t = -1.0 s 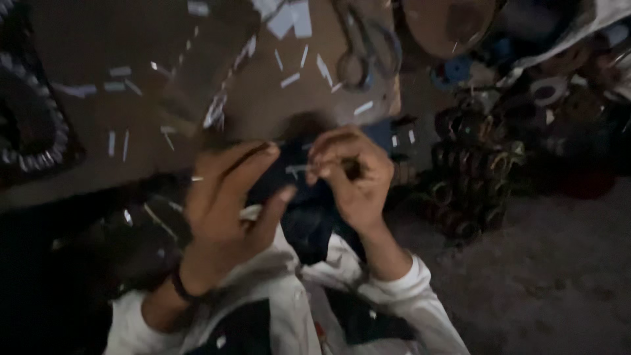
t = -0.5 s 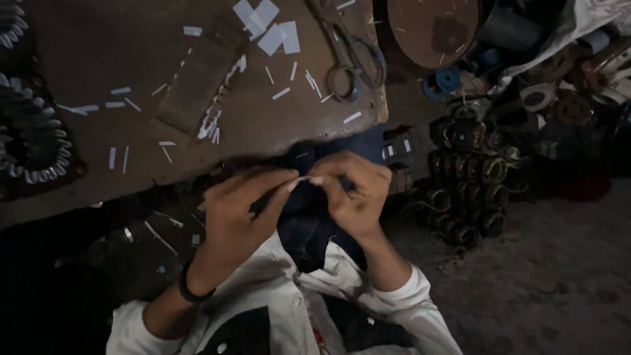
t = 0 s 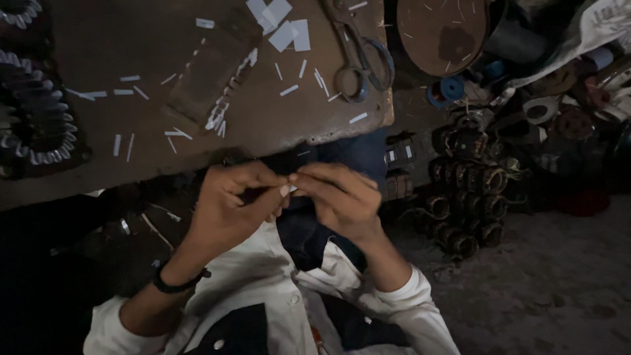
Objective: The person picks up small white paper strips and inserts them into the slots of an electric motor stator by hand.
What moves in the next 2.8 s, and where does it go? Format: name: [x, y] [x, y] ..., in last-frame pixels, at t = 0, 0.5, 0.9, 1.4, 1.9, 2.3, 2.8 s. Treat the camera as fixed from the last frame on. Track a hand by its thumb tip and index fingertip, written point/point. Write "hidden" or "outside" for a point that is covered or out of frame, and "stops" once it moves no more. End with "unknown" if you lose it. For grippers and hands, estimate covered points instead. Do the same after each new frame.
folded white paper strip: [291, 187] [250, 113] [235, 101] [237, 106] [226, 98] hidden hidden
metal motor stator with paper-lined slots: [212, 72] [212, 72] [227, 83] [222, 80] [218, 83] [221, 81] [234, 82]
flat white paper piece: [282, 36] [282, 36] [282, 36] [282, 36] [282, 36] [282, 36] [271, 115]
left hand: [285, 187]/[290, 186] [219, 57]/[233, 42] [204, 49]/[223, 41] [202, 44]/[214, 41] [201, 51]/[212, 50] [210, 49]/[218, 53] [223, 46]/[215, 39]
right hand: [309, 182]/[296, 175] [260, 123]/[264, 111] [242, 107]/[248, 92] [241, 112]/[249, 97] [238, 101]/[253, 85] [292, 69]/[307, 40] [263, 174]/[268, 128]

